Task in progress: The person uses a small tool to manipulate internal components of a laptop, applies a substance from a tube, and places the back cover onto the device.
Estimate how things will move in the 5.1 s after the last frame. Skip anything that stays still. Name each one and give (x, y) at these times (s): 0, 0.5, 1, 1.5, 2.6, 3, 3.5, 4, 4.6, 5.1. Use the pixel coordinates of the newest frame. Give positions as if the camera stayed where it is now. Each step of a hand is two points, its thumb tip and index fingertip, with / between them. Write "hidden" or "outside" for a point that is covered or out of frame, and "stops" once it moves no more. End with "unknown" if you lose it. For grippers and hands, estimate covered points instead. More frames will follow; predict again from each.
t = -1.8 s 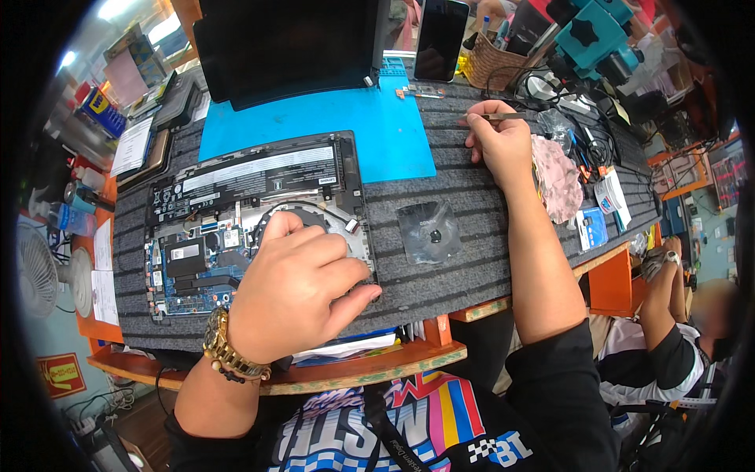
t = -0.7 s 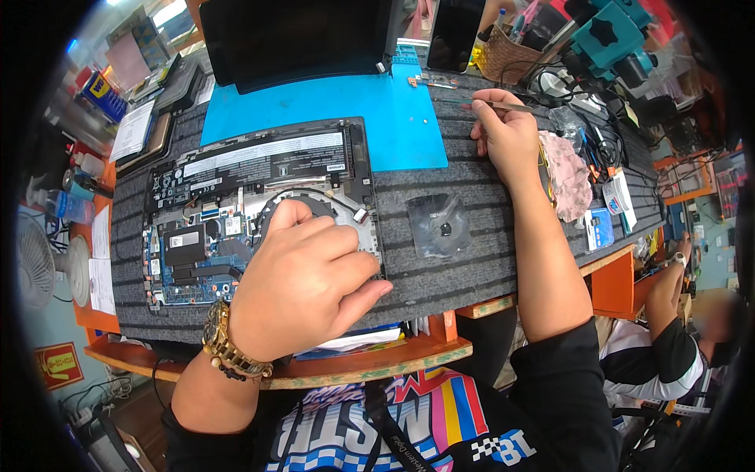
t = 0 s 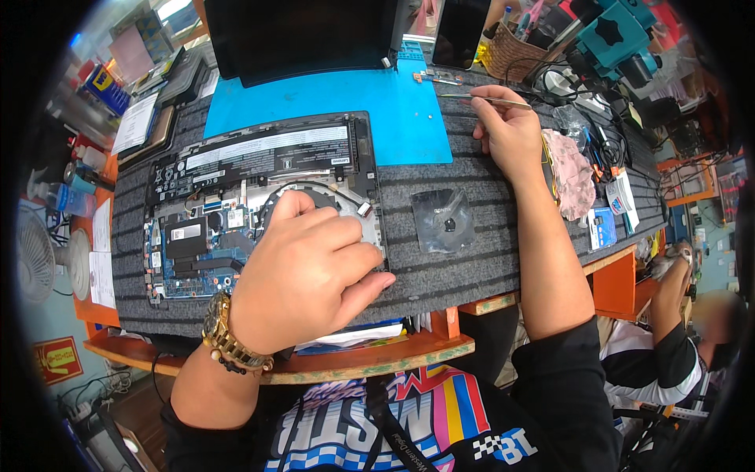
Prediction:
metal tweezers: (491, 99) (489, 115) (487, 113) (503, 118) (453, 280) (452, 280) (453, 280) (455, 280) (498, 252) (492, 258)
tiny brass screw insert: (429, 117) (429, 117) (433, 118) (438, 116) (394, 261) (394, 261) (393, 262) (393, 262) hidden hidden
right hand: (473, 99)/(470, 94) (471, 117)/(468, 112) (467, 115)/(463, 111) (487, 118)/(482, 109) (436, 283)/(431, 273) (433, 281)/(429, 272) unknown

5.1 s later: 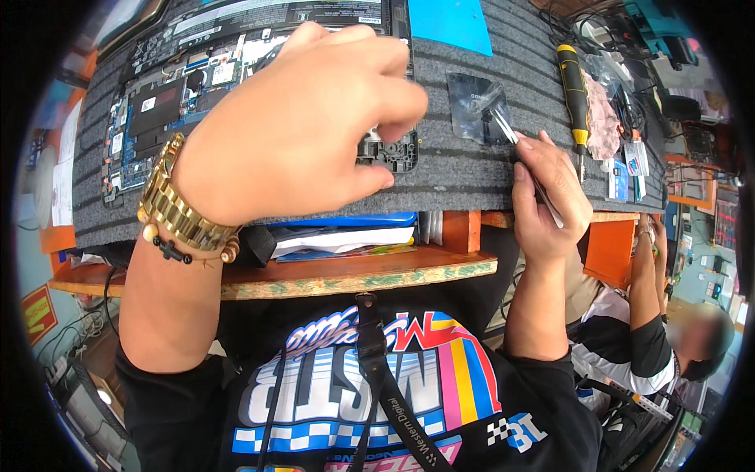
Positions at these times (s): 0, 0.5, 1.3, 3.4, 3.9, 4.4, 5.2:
metal tweezers: (527, 165) (526, 168) hidden (481, 183) (484, 183) (482, 186) (485, 190)
left hand: (373, 156)/(384, 125) (371, 168)/(369, 162) (368, 166)/(362, 163) unknown

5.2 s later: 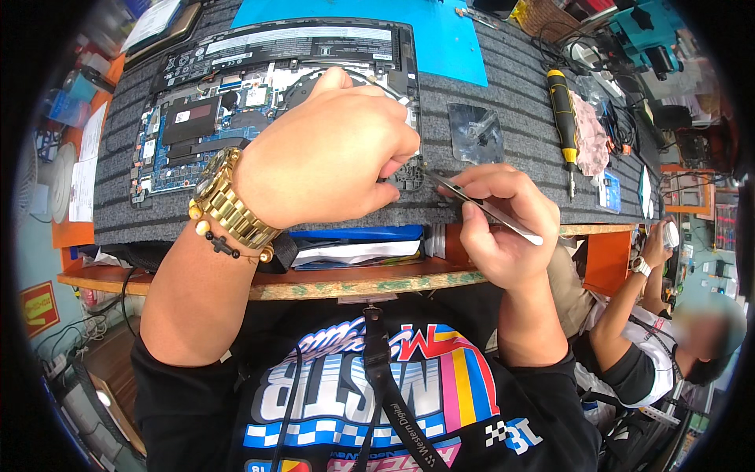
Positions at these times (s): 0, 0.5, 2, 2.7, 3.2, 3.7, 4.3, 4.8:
metal tweezers: (481, 205) (537, 178) (592, 153) (584, 154) (586, 153) (610, 185) (567, 194) (493, 180)
pink cloth rag: (590, 136) (590, 136) (581, 126) (574, 107) (568, 112) stops
left hand: (382, 189)/(372, 173) (380, 189)/(368, 173) (560, 118)/(548, 111) (559, 109)/(563, 114) (555, 111)/(559, 124) (563, 92)/(568, 110) (505, 76)/(471, 63) (405, 85)/(400, 75)
right hand: (463, 204)/(470, 192) (529, 181)/(542, 171) (587, 147)/(593, 143) (577, 143)/(584, 138) (578, 148)/(587, 145) (606, 174)/(614, 169) (563, 191)/(567, 187) (476, 183)/(472, 170)

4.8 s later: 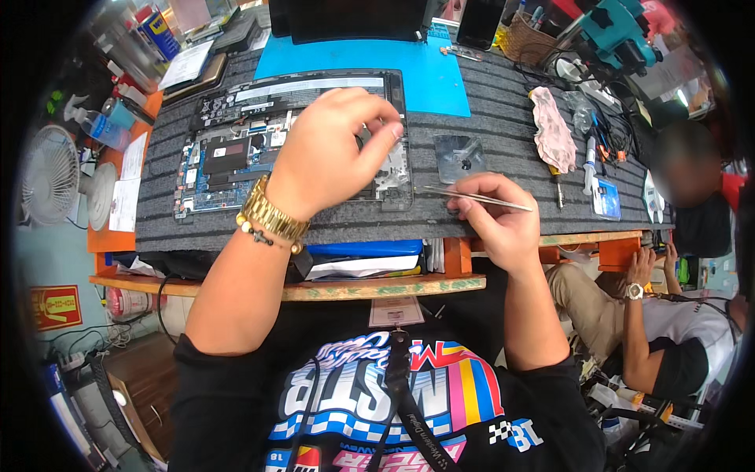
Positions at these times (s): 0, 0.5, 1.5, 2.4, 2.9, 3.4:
left hand: (390, 125)/(388, 117) (387, 137)/(385, 131) (386, 138)/(383, 133) (383, 198)/(401, 134) stops
right hand: (463, 202)/(459, 191) (463, 204)/(459, 194) (458, 207)/(455, 196) (440, 199)/(439, 191) stops

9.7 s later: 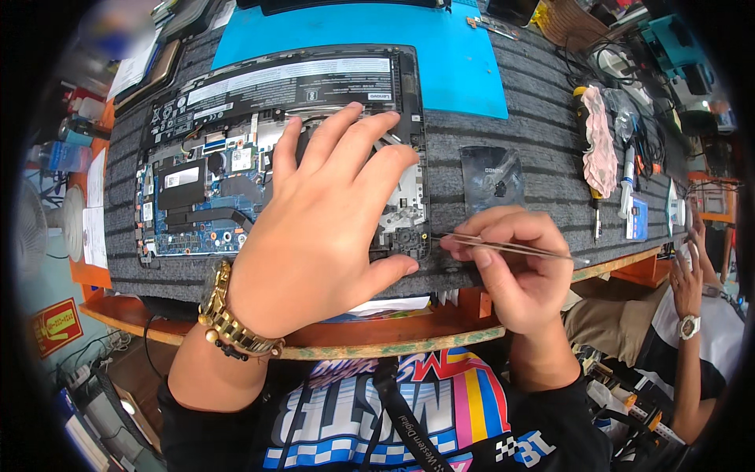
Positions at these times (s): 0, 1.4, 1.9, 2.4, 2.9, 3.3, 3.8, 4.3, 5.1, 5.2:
metal tweezers: (510, 248) (509, 222) (506, 227) (508, 225) (519, 219) (549, 227) (556, 239) (535, 255) (524, 236) (523, 237)
left hand: (393, 258)/(407, 162) (401, 239)/(409, 151) (402, 239)/(408, 150) (403, 237)/(408, 148) (402, 237)/(408, 148) (397, 240)/(408, 153) (404, 249)/(418, 156) (451, 224)/(471, 153) (462, 206)/(481, 142) (462, 206)/(479, 142)
right hand: (472, 251)/(482, 241) (475, 230)/(471, 219) (471, 232)/(462, 221) (468, 231)/(459, 220) (479, 229)/(471, 216) (533, 229)/(539, 215) (539, 228)/(547, 224) (527, 240)/(532, 226) (519, 242)/(524, 230) (518, 242)/(523, 228)

